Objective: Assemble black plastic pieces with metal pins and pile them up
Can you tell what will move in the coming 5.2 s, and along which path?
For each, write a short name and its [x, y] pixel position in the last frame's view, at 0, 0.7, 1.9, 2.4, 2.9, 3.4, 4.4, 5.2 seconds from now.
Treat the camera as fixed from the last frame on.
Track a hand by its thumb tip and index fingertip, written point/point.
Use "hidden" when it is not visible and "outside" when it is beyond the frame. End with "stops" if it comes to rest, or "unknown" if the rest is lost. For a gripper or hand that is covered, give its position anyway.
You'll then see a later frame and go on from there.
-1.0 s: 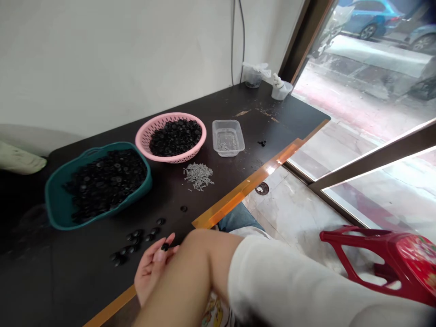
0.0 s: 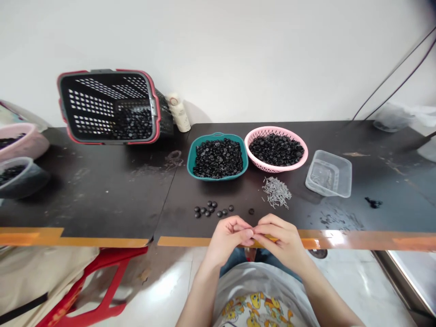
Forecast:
black round plastic piece: hidden hidden [238, 213] [232, 217] [243, 217] [257, 219] [261, 222] [263, 228]
black round plastic piece: [251, 212] [251, 212] [251, 212] [250, 213] [257, 214] [263, 217] [264, 222] [266, 230]
small metal pin: hidden [252, 224] [240, 213] [234, 216] [247, 217] hidden hidden hidden
left hand: [255, 230]/[251, 231] [250, 220]/[252, 221] [237, 214]/[235, 210] [233, 217]/[232, 213] [247, 221]/[243, 215] [260, 223]/[257, 217] [269, 231]/[256, 230] [271, 235]/[259, 240]
right hand: [255, 233]/[251, 234] [257, 226]/[251, 228] [256, 217]/[254, 204] [249, 216]/[247, 212] [257, 219]/[256, 204] [264, 222]/[264, 212] [266, 229]/[266, 220] [271, 232]/[268, 226]

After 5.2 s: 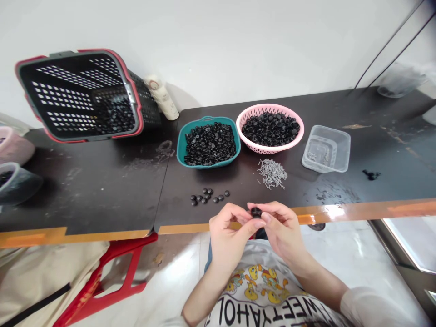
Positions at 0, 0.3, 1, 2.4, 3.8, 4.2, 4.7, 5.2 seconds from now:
black round plastic piece: [254, 212] [255, 212] [256, 228] [251, 231] [237, 216] [228, 192] [215, 198] [215, 198]
black round plastic piece: [258, 213] [259, 213] [260, 230] [255, 232] [241, 215] [229, 192] [216, 198] [216, 198]
left hand: [262, 217]/[251, 223] [262, 219]/[252, 228] [269, 245]/[269, 216] [259, 234]/[265, 220] [239, 216]/[242, 221] [224, 214]/[225, 225] [184, 174]/[186, 174] [225, 153]/[223, 155]
right hand: [262, 215]/[259, 209] [263, 216]/[261, 209] [266, 248]/[264, 224] [257, 247]/[260, 226] [240, 216]/[234, 215] [231, 196]/[226, 192] [228, 199]/[224, 193] [263, 204]/[258, 204]

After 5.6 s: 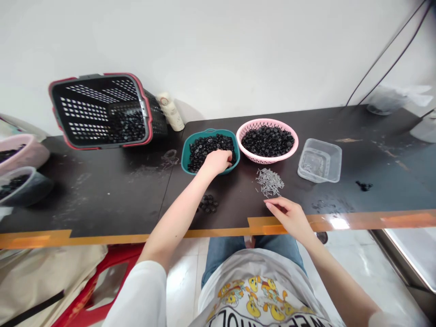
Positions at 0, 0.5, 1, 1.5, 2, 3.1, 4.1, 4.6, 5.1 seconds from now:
black round plastic piece: hidden [235, 173] [237, 205] [239, 209] [235, 212] [241, 214] [246, 211] [252, 210] [240, 208]
small metal pin: hidden hidden hidden hidden hidden [243, 212] [248, 210] [254, 210] [241, 208]
left hand: [229, 165]/[230, 163] [240, 177]/[236, 170] [239, 211]/[237, 201] [241, 208]/[241, 206] [239, 216]/[236, 211] [243, 217]/[240, 213] [247, 210]/[247, 216] [248, 206]/[252, 212] [239, 210]/[240, 206]
right hand: [268, 204]/[263, 204] [258, 191]/[257, 192] [259, 189]/[259, 191] [258, 188]/[257, 190] [250, 192]/[252, 190] [246, 213]/[249, 215] [249, 210]/[252, 210] [257, 203]/[256, 201] [273, 153]/[270, 154]

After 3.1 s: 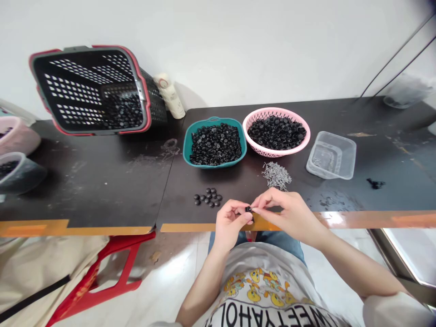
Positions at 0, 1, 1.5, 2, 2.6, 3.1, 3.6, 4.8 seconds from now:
black round plastic piece: [248, 210] [255, 206] [260, 206] [248, 204] [252, 194] [265, 198] [267, 200] [268, 207]
small metal pin: [253, 209] [257, 205] [262, 206] [249, 204] [255, 193] hidden hidden hidden
black round plastic piece: hidden hidden hidden hidden [275, 173] [270, 197] [271, 200] [272, 209]
left hand: [251, 213]/[247, 208] [257, 206]/[254, 212] [257, 202]/[260, 208] [248, 206]/[247, 201] [254, 196]/[251, 195] [266, 201]/[261, 200] [272, 205]/[262, 205] [278, 220]/[260, 220]
right hand: [256, 210]/[259, 212] [258, 206]/[261, 207] [267, 199]/[266, 197] [282, 146]/[278, 147] [273, 177]/[276, 169] [267, 207]/[274, 192] [269, 209]/[277, 199] [275, 213]/[284, 210]

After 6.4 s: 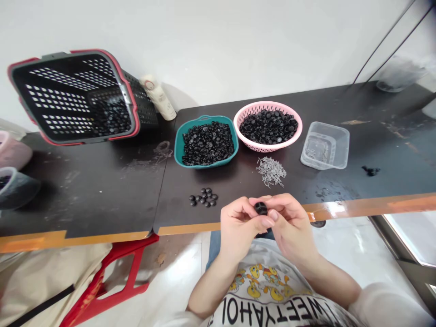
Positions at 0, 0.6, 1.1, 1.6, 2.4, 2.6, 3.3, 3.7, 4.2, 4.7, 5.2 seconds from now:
black round plastic piece: [259, 208] [266, 207] [266, 214] [263, 222] [266, 224] [267, 227] [257, 218] [234, 206] [216, 196] [219, 200] [219, 200]
black round plastic piece: [263, 209] [271, 208] [270, 214] [269, 224] [270, 226] [271, 228] [259, 218] [236, 205] [218, 196] [219, 200] [219, 200]
left hand: [278, 220]/[256, 227] [271, 212]/[268, 198] [271, 217]/[267, 211] [275, 240]/[274, 214] [274, 235]/[279, 218] [275, 235]/[280, 220] [264, 226]/[266, 211] [220, 178]/[221, 169] [233, 151]/[230, 151] [231, 151]/[229, 153] [237, 154]/[231, 152]
right hand: [267, 213]/[268, 206] [277, 207]/[274, 203] [273, 216]/[275, 216] [275, 223]/[274, 214] [274, 227]/[285, 220] [277, 230]/[289, 223] [264, 220]/[262, 210] [237, 202]/[237, 201] [216, 200]/[214, 197] [266, 159]/[264, 160] [259, 168]/[258, 169]

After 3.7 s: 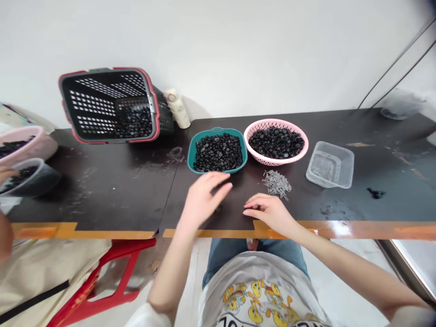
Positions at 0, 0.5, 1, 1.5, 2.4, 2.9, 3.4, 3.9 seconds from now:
black round plastic piece: [241, 214] [223, 203] [225, 207] stops
black round plastic piece: [242, 214] [224, 203] [226, 207] stops
black round plastic piece: hidden hidden hidden [244, 161] [253, 206] [254, 210] [252, 211] [251, 217]
left hand: [231, 186]/[232, 177] [242, 161]/[239, 162] [240, 162]/[238, 163] [247, 165]/[242, 163] [258, 206]/[259, 205] [259, 210]/[257, 209] [259, 214]/[255, 210] [261, 219]/[255, 215]
right hand: [243, 211]/[244, 210] [223, 206]/[221, 204] [273, 172]/[272, 173] [265, 180]/[264, 181] [279, 180]/[274, 180] [270, 193]/[267, 190] [255, 196]/[255, 196] [256, 198]/[257, 200]

